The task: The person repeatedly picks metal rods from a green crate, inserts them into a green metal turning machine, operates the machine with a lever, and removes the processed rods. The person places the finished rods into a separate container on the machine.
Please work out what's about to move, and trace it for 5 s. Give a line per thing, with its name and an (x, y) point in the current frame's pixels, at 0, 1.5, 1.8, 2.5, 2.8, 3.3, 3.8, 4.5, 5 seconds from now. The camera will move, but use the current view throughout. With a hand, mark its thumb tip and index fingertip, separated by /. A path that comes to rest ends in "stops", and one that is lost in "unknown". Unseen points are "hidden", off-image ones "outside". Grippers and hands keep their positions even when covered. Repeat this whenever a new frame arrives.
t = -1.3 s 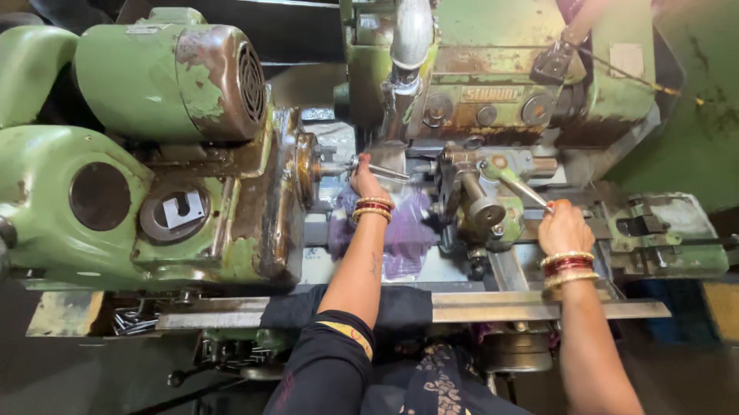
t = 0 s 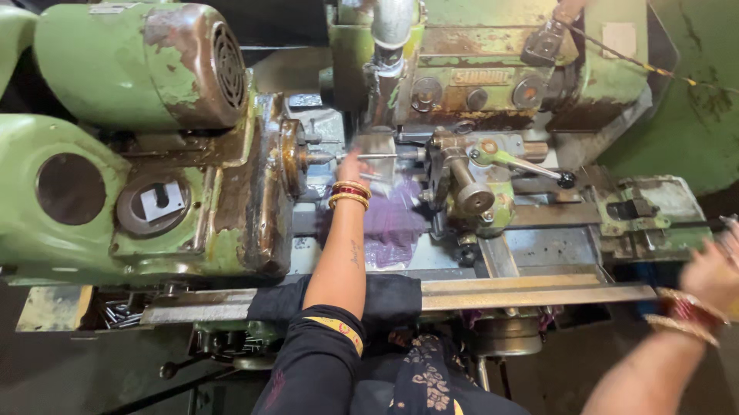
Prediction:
steel rod: (372, 178) outside outside outside outside hidden hidden hidden hidden
small metal drive dog clamp: (350, 173) (265, 407) outside (325, 336) (343, 335) (353, 322) (346, 326) (292, 357) (266, 383)
left hand: (362, 144)/(362, 154) (269, 411)/(252, 403) outside outside outside outside outside outside (266, 394)/(264, 375)
right hand: (725, 238)/(719, 226) (277, 386)/(278, 396) outside (332, 333)/(335, 339) (353, 333)/(355, 341) (362, 321)/(365, 327) (356, 325)/(360, 331) (302, 355)/(305, 365) (291, 369)/(294, 376)

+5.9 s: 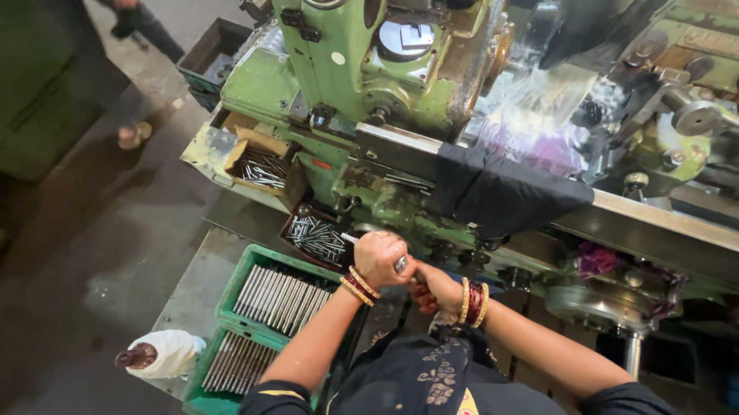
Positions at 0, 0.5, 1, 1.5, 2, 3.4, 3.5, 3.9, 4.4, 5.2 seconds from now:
tailstock lever with black knob: (727, 124) (727, 124) (727, 124) (727, 124) (727, 124) (727, 124) (727, 124) (727, 124) outside (738, 123)
steel rod: (369, 249) (380, 260) (302, 304) (317, 278) (300, 285) (347, 271) (365, 266) (533, 131) (564, 91) (554, 86)
small metal drive dog clamp: (401, 264) (412, 281) (303, 299) (319, 272) (301, 281) (348, 269) (365, 263) (528, 134) (560, 83) (551, 78)
left hand: (412, 257)/(399, 255) (422, 268)/(406, 271) (322, 280)/(311, 297) (336, 260)/(325, 276) (320, 268)/(307, 287) (368, 262)/(351, 276) (387, 257)/(369, 270) (578, 140)/(539, 144) (570, 81)/(568, 93) (560, 75)/(560, 83)
right hand: (412, 258)/(422, 282) (424, 260)/(426, 279) (525, 268)/(519, 274) (504, 255)/(497, 260) (495, 256)/(488, 263) (475, 277)/(472, 281) (470, 276)/(466, 280) (665, 176)/(670, 172) outside outside

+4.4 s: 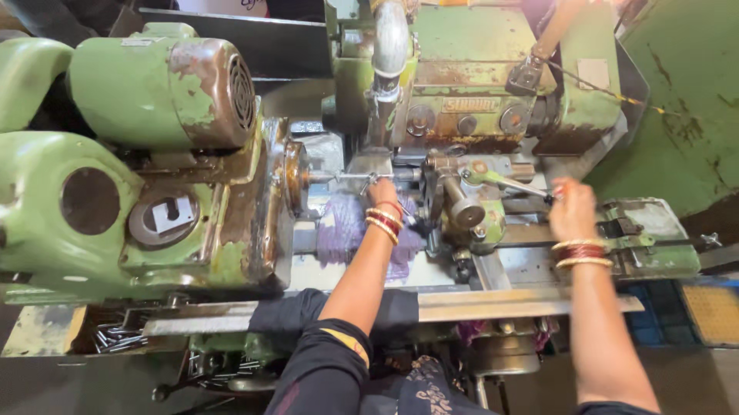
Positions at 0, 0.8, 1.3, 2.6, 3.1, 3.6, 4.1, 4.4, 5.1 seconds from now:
steel rod: (364, 175) (366, 178) (365, 178) (364, 196) (367, 194) (367, 192) (364, 195) (389, 201) outside
steel rod: (376, 184) (366, 183) (365, 181) (365, 183) (365, 180) (366, 179) (363, 176) (363, 176) hidden
small metal drive dog clamp: (372, 178) (362, 175) (361, 174) (344, 176) (343, 176) (340, 180) (336, 178) (336, 178) hidden
small metal drive dog clamp: (338, 176) (338, 179) (336, 177) (344, 191) (345, 190) (345, 190) (306, 253) (280, 295) (212, 404)
left hand: (381, 170)/(385, 179) (370, 168)/(374, 172) (370, 167)/(375, 174) (349, 160)/(359, 176) (345, 162)/(356, 168) (343, 161)/(351, 164) (373, 171)/(373, 177) (406, 210)/(388, 190) (223, 395)/(205, 391)
right hand: (561, 191)/(558, 182) (549, 197)/(541, 197) (548, 197)/(540, 197) (549, 183)/(547, 188) (549, 184)/(547, 189) (543, 205)/(540, 192) (672, 318)/(665, 314) (536, 319)/(539, 314) (305, 389)/(303, 387)

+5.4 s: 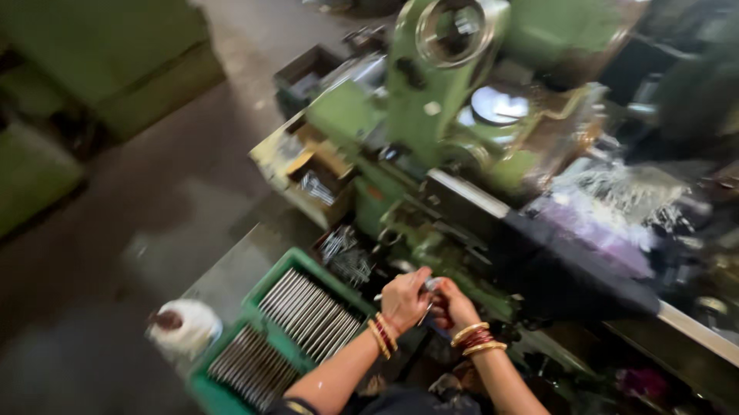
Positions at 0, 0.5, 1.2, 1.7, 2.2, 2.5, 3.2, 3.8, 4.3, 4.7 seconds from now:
steel rod: (403, 292) (404, 300) (334, 321) (312, 326) (325, 319) (317, 327) (308, 324) (312, 325) (310, 322) (307, 317)
small metal drive dog clamp: (430, 285) (434, 318) (526, 298) (526, 308) (516, 305) (511, 305) (516, 314) (515, 313) (513, 311) (520, 313)
left hand: (429, 290)/(428, 270) (431, 310)/(436, 296) (345, 324)/(349, 309) (320, 319)/(322, 309) (328, 327)/(322, 318) (325, 329)/(325, 318) (326, 332)/(316, 317) (326, 331)/(321, 324) (320, 331)/(317, 316) (309, 314)/(313, 306)
right hand: (443, 278)/(437, 285) (445, 306)/(445, 317) (538, 304)/(535, 309) (540, 314)/(532, 320) (530, 309)/(522, 315) (525, 309)/(518, 316) (532, 317)/(524, 325) (528, 317)/(520, 323) (529, 314)/(522, 322) (536, 318)/(529, 325)

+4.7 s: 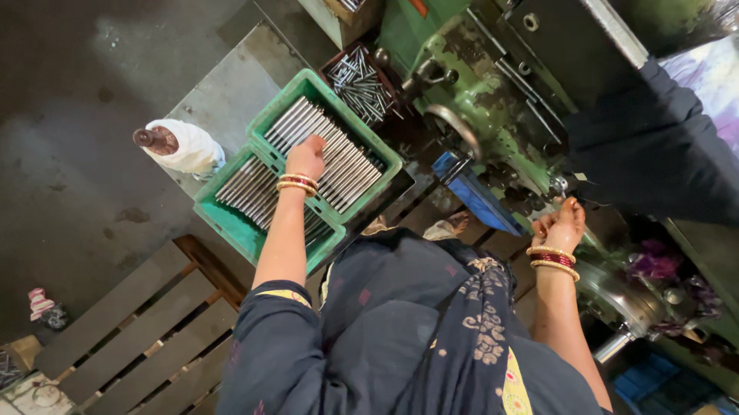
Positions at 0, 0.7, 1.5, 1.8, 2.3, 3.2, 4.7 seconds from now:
steel rod: hidden hidden hidden (312, 241) (414, 145) (472, 151) outside
small metal drive dog clamp: (560, 184) (563, 180) (548, 187) (543, 188) (481, 143) (499, 167) outside
left hand: (320, 147)/(324, 139) (318, 237)/(316, 240) (325, 238)/(324, 241) (318, 241)/(319, 241) (416, 157)/(422, 131) (510, 189)/(506, 174) outside
right hand: (577, 192)/(564, 198) (580, 187)/(570, 192) (565, 191)/(556, 197) (561, 192)/(549, 198) (495, 153)/(486, 164) (493, 178)/(490, 198) outside

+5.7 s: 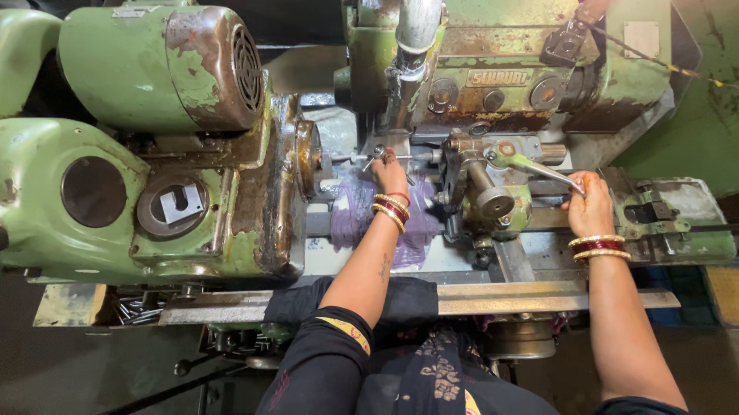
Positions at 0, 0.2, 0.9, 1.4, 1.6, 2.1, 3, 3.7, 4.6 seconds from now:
steel rod: (387, 158) (387, 157) (388, 183) (383, 182) (385, 181) (386, 177) (391, 166) (410, 205) (145, 358)
small metal drive dog clamp: (354, 158) (354, 158) (364, 178) (358, 177) (360, 177) (361, 177) (364, 173) (396, 184) (135, 338)
small metal drive dog clamp: (380, 152) (379, 151) (362, 162) (355, 158) (356, 157) (356, 158) (355, 160) (345, 158) (345, 158)
left hand: (389, 145)/(393, 158) (385, 136)/(390, 146) (367, 147)/(379, 156) (363, 146)/(372, 155) (363, 147)/(373, 154) (360, 153)/(371, 157) (357, 148)/(367, 142) (414, 178)/(410, 180) (133, 357)/(140, 337)
right hand: (580, 187)/(573, 182) (579, 176)/(575, 174) (577, 176)/(577, 173) (578, 176)/(578, 172) (578, 176)/(579, 172) (579, 175)/(580, 172) (573, 188)/(571, 186) (734, 315)/outside (418, 353)/(416, 351)

